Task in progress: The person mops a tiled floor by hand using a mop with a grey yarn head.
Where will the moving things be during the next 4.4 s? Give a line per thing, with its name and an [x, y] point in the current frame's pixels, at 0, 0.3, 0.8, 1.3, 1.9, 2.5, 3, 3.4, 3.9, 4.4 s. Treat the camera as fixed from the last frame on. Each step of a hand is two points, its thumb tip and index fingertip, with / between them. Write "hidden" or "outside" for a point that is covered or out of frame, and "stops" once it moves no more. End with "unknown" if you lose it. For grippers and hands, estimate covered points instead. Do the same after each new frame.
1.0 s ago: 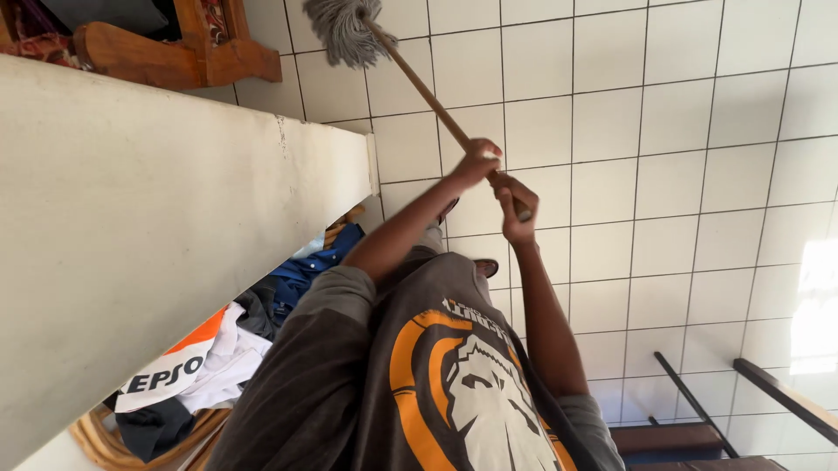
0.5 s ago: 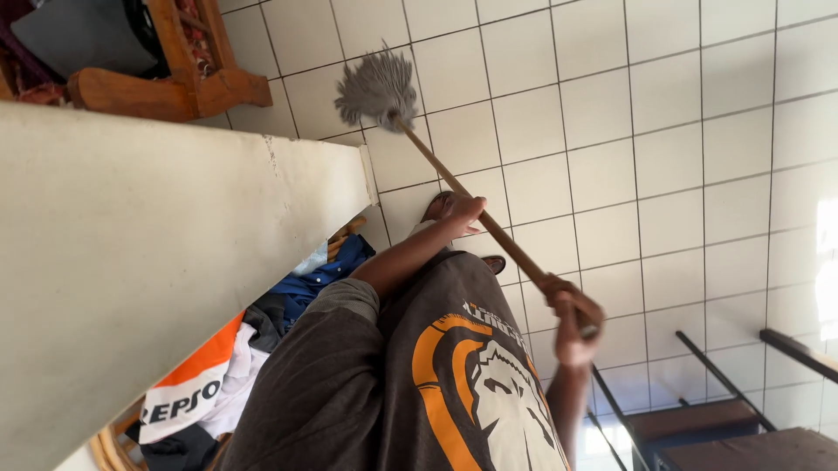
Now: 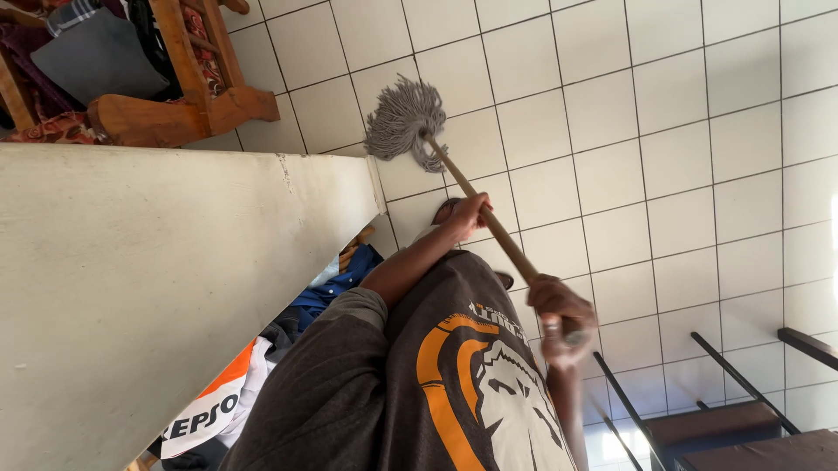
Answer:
grey yarn mop with wooden handle: [458, 177] [442, 137] [456, 140] [487, 210] [522, 256] [539, 183] [520, 85] [528, 74] [582, 116] [602, 149]
left hand: [488, 200]/[488, 207] [487, 175]/[485, 180] [512, 189]/[505, 193] [539, 227]/[528, 229] [565, 267]/[562, 260] [565, 205]/[561, 195] [543, 141]/[543, 128] [559, 138]/[561, 137] [643, 120]/[630, 130] [663, 122]/[648, 146]
right hand: [545, 312]/[544, 322] [525, 247]/[519, 267] [578, 253]/[570, 272] [647, 300]/[636, 317] [691, 372]/[692, 398] [664, 302]/[685, 323] [600, 222]/[604, 233] [593, 180]/[595, 187] [738, 128]/[730, 142] [757, 128]/[750, 146]

